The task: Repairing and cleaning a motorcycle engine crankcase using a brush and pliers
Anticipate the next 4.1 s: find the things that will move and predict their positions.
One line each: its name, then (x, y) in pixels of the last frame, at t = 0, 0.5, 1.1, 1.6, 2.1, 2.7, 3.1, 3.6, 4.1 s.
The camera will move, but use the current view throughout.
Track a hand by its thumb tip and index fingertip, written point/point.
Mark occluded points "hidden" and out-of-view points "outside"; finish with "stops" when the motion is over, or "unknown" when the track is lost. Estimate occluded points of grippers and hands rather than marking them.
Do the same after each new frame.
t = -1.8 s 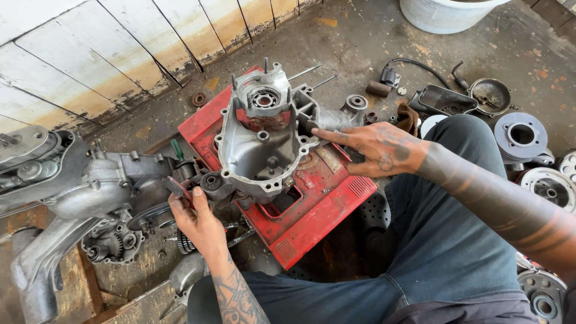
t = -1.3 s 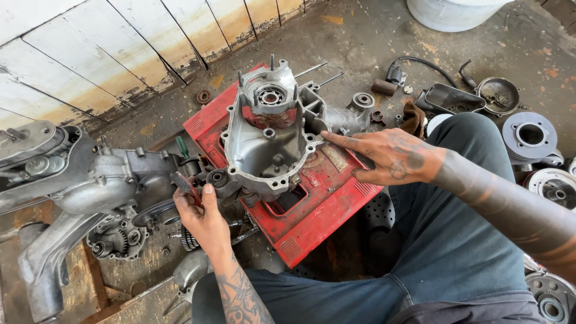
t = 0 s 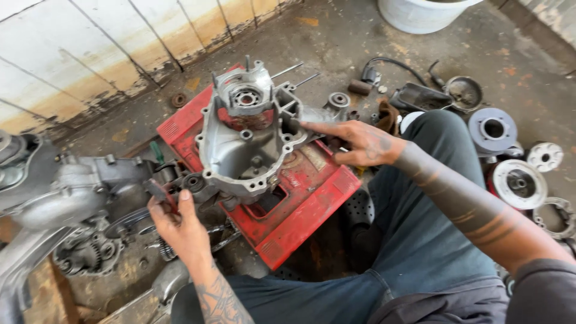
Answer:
silver engine crankcase with bearing and studs: (248, 138) (248, 138) (248, 138) (248, 138) (248, 138) (248, 138) (267, 130) (259, 132) (261, 128)
red toothbrush: (166, 197) (166, 197) (169, 199) (170, 194) (172, 195) (302, 237) (318, 160) (325, 147) (303, 164)
left hand: (186, 194)/(168, 188) (183, 197)/(169, 191) (188, 196)/(170, 189) (183, 190)/(170, 183) (184, 190)/(171, 183) (298, 241)/(296, 220) (264, 168)/(224, 151) (251, 169)/(222, 152) (220, 187)/(191, 186)
right hand: (338, 158)/(304, 122) (338, 160)/(300, 128) (337, 167)/(304, 127) (333, 173)/(306, 129) (315, 187)/(288, 142) (326, 249)/(316, 240) (348, 178)/(325, 157) (348, 168)/(326, 151) (330, 184)/(312, 165)

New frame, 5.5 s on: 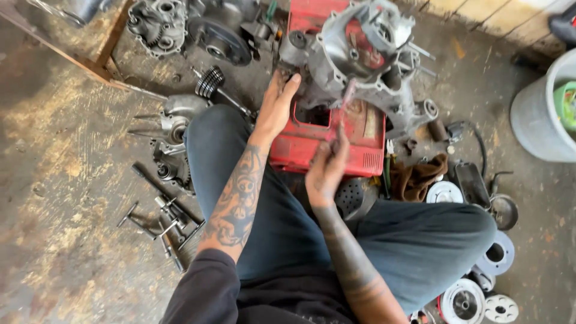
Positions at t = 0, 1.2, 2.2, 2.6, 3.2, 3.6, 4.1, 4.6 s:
red toothbrush: (342, 117) (327, 139) (291, 121) (291, 139) (308, 146) (317, 145) (316, 146) (314, 150)
left hand: (304, 72)/(286, 66) (291, 88)/(284, 75) (261, 71)/(264, 65) (279, 97)/(280, 79) (295, 96)/(290, 84) (293, 95)/(288, 73) (291, 78)/(286, 63) (289, 69)/(287, 65)
right hand: (328, 149)/(348, 129) (333, 159)/(334, 145) (282, 135)/(288, 128) (282, 155)/(286, 144) (301, 164)/(304, 151) (310, 163)/(313, 150) (311, 163)/(312, 151) (310, 167)/(311, 155)

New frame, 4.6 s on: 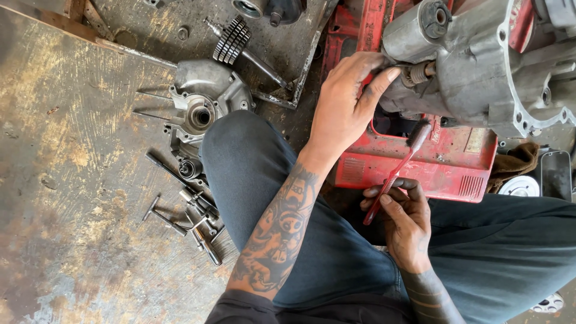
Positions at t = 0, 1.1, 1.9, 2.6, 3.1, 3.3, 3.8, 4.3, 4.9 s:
red toothbrush: (395, 175) (389, 174) (392, 175) (398, 175) (418, 182) (426, 188) (434, 194) (430, 189) (425, 184)
left hand: (396, 77)/(389, 64) (419, 102)/(383, 50) (429, 99)/(385, 65) (379, 98)/(384, 64) (369, 93)/(370, 72) (367, 88)/(362, 71) (369, 88)/(359, 71) (370, 86)/(358, 75) (367, 84)/(364, 66)
right hand: (388, 199)/(389, 181) (389, 201)/(391, 183) (393, 200)/(394, 183) (396, 201)/(396, 185) (409, 206)/(412, 190) (414, 210)/(417, 194) (420, 213)/(426, 199) (418, 209)/(422, 193) (414, 204)/(419, 189)

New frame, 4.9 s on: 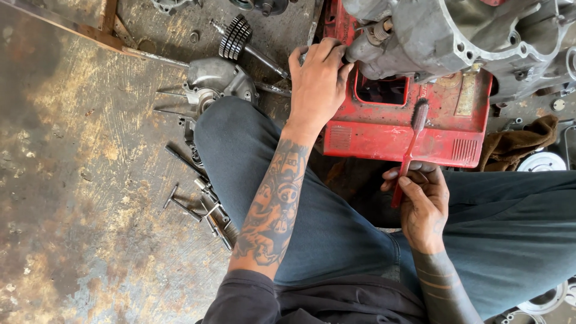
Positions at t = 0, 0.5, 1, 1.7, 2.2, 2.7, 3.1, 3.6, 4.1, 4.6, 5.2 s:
silver engine crankcase with bearing and studs: (459, 38) (459, 38) (459, 38) (453, 35) (450, 25) (450, 25) (450, 25) (450, 25) (440, 15) (431, 16) (428, 17)
red toothbrush: (409, 155) (412, 152) (410, 151) (412, 152) (412, 152) (416, 138) (399, 131) stops
left hand: (350, 65)/(345, 48) (352, 65)/(343, 46) (353, 64)/(345, 46) (370, 46)/(344, 12) (367, 59)/(358, 36) (339, 65)/(343, 24) (351, 68)/(343, 45) (350, 66)/(343, 52) (353, 68)/(345, 58) (359, 67)/(342, 56) (355, 69)/(348, 51)
right hand: (406, 180)/(409, 164) (408, 178)/(412, 160) (406, 177)/(409, 159) (407, 178)/(412, 161) (409, 178)/(413, 160) (439, 155)/(440, 140) (410, 143)/(411, 123) (457, 97)/(518, 52) (422, 55)/(460, 45) (432, 55)/(467, 47) (427, 59)/(463, 48)

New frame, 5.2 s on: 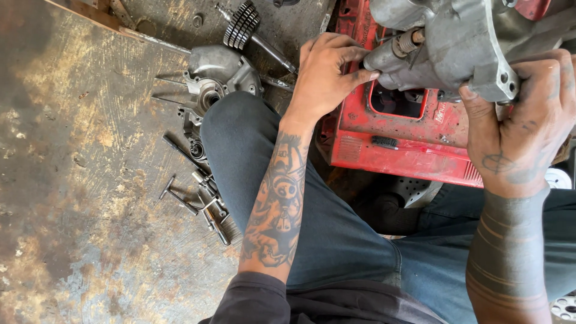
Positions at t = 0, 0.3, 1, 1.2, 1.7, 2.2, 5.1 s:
silver engine crankcase with bearing and studs: (477, 43) (472, 40) (452, 57) (459, 64) (459, 63) (454, 64) (394, 63)
left hand: (375, 78)/(369, 57) (379, 83)/(359, 66) (363, 84)/(370, 55) (366, 79)/(360, 56) (368, 73)/(363, 58) stops
right hand: (462, 82)/(506, 75) (471, 89)/(508, 75) (483, 118)/(493, 109) (482, 119)/(495, 102) (480, 98)/(510, 72) (485, 104)/(492, 95) unknown

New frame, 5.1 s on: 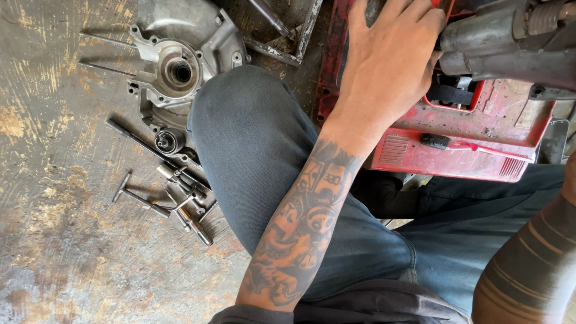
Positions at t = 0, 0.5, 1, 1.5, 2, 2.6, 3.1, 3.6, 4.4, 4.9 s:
silver engine crankcase with bearing and studs: (522, 43) (526, 50) (524, 41) outside outside outside outside outside (574, 46) (564, 47)
left hand: (432, 48)/(434, 30) (435, 55)/(445, 12) (433, 62)/(438, 26) (445, 60)/(450, 10) (479, 58)/(473, 33) (490, 59)/(493, 29) (490, 51)/(508, 20) (487, 54)/(496, 16) (483, 65)/outside (494, 63)/outside

